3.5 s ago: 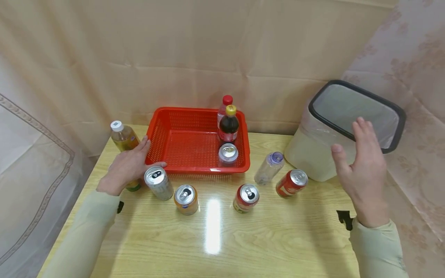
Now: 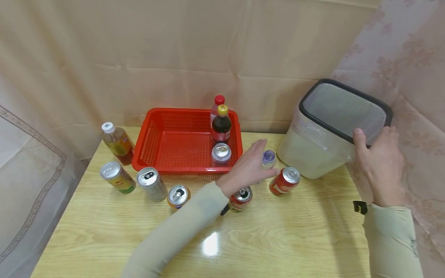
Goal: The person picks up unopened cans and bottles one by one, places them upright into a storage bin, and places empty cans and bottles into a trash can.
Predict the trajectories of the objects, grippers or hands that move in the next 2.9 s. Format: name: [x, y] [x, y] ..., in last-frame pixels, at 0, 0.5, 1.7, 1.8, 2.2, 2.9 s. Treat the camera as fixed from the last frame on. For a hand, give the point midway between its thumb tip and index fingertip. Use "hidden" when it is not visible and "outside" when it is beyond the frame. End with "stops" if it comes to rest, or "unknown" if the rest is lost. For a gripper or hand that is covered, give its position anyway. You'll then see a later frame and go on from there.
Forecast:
clear plastic bottle with purple neck ring: [266, 162] [267, 163] [270, 150] [273, 149] [289, 145] [335, 109]
left hand: [272, 154] [272, 157] [277, 149] [280, 147] [300, 143] [346, 107]

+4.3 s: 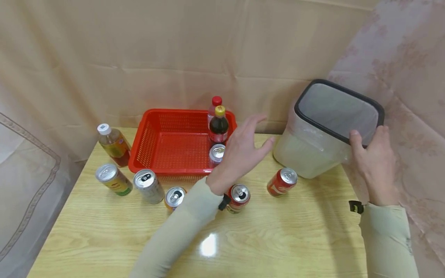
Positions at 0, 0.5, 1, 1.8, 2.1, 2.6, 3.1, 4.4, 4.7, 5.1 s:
white trash can with black rim: [327, 129] [322, 128] [300, 124] [294, 122] [294, 123] [294, 123] [294, 123] [294, 123] hidden hidden
opened red soda can: [238, 198] [238, 198] [238, 198] [238, 198] [238, 198] [238, 197] [239, 197] [245, 195] [250, 194] [254, 189]
left hand: [271, 127] [241, 140] [229, 147] [245, 188] [246, 192] [244, 191] [245, 196] [252, 195] [258, 195] [262, 189]
right hand: [369, 129] [367, 125] [342, 118] [333, 116] stops

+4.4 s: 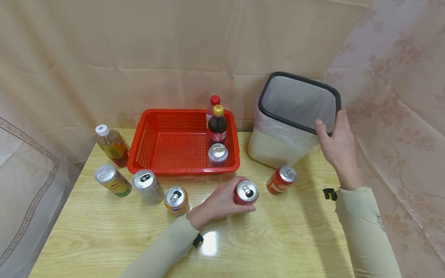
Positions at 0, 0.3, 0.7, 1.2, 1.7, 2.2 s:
opened red soda can: [245, 194] [250, 193] [253, 187] [261, 155] [294, 119] [305, 87]
left hand: [252, 194] [257, 194] [262, 188] [272, 157] [303, 120] [311, 89]

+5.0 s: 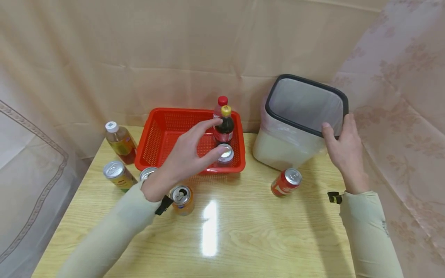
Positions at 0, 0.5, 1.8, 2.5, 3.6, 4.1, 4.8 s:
opened orange soda can: [183, 199] [183, 199] [183, 198] [183, 197] [195, 191] [212, 178] [240, 155]
left hand: [224, 135] [201, 158] [191, 189] [192, 195] [205, 190] [222, 177] [249, 153]

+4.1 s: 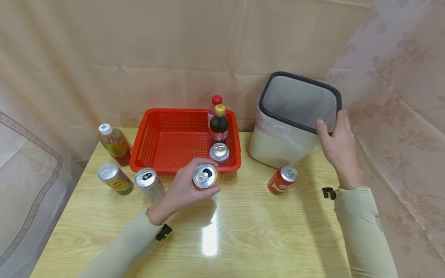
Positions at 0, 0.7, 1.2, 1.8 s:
opened orange soda can: [207, 178] [232, 154] [267, 133] [299, 101]
left hand: [217, 177] [243, 151] [279, 130] [309, 99]

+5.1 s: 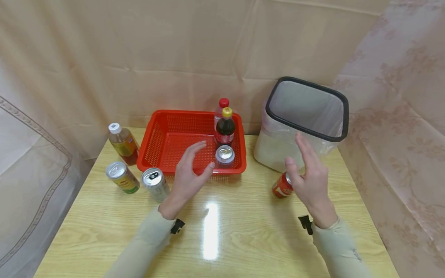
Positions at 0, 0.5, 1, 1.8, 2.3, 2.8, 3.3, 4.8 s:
tall silver can with black tab: [156, 185] [156, 185] [156, 185] [156, 185] [156, 185] [153, 185] [149, 184] [180, 156]
left hand: [212, 153] [202, 156] [189, 158] [158, 166] [161, 172] [161, 175] [156, 176] [191, 148]
right hand: [293, 147] [253, 160] [240, 158] unknown

